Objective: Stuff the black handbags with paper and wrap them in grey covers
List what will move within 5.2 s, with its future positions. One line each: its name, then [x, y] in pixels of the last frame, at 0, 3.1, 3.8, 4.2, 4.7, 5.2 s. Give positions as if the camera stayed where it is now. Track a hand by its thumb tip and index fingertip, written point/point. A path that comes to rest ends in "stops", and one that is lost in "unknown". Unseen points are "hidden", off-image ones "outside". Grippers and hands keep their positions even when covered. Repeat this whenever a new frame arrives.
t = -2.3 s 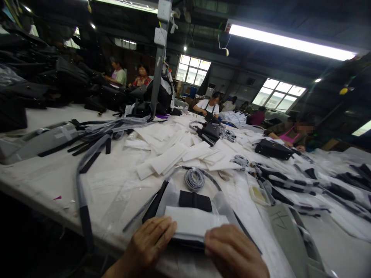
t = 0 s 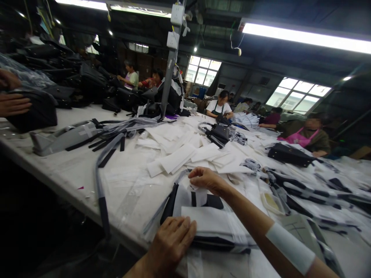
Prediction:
black handbag with white padding and coiled strap: [206, 218] [214, 213] [217, 217] stops
translucent white wrapping strip: [196, 197] [195, 224] [189, 244] [188, 244] [185, 248] [185, 253]
left hand: [189, 236]/[197, 224] [184, 226]/[200, 215] [189, 224]/[199, 214] [186, 223]/[200, 217] [184, 228]/[200, 219] [192, 227]/[202, 220]
right hand: [189, 183]/[191, 179] [208, 264]/[209, 267] [203, 230]/[194, 219] [205, 231]/[197, 225] [200, 231]/[196, 228] [203, 227]/[196, 224]

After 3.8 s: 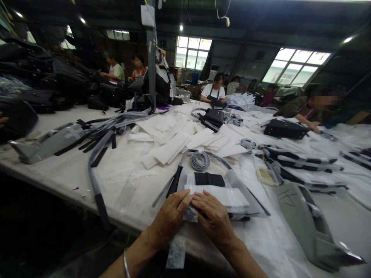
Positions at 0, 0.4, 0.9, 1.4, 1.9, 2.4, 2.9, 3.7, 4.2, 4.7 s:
translucent white wrapping strip: [184, 224] [183, 224] [181, 228] [181, 231] [178, 229] [190, 230] [191, 204] [191, 197] [189, 195] [191, 193]
left hand: [184, 206]/[193, 197] [181, 206]/[194, 199] [180, 210]/[194, 201] [187, 208]/[196, 202] [187, 207]/[195, 205] [187, 209]/[196, 205] [193, 220]/[192, 204] [186, 196]/[188, 203] [193, 217]/[199, 206] [194, 213]/[199, 201]
right hand: [198, 210]/[188, 202] [199, 210]/[190, 206] [194, 211]/[190, 209] [197, 207]/[190, 206] [179, 252]/[171, 248] [199, 262]/[190, 263] [192, 195]/[191, 198] [192, 194]/[192, 198] [193, 193]/[192, 195] [211, 183]/[210, 182]

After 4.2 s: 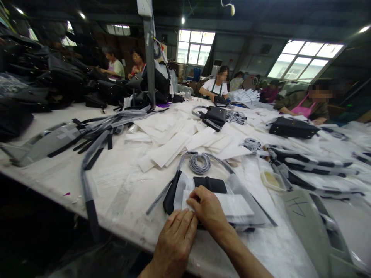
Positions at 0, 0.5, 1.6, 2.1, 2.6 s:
right hand: [192, 199]/[191, 202] [211, 191]/[211, 189] outside unknown

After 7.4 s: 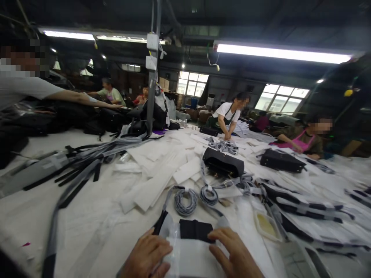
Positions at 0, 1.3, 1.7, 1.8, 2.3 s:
black handbag with white padding and coiled strap: [194, 251] hidden hidden hidden [196, 232]

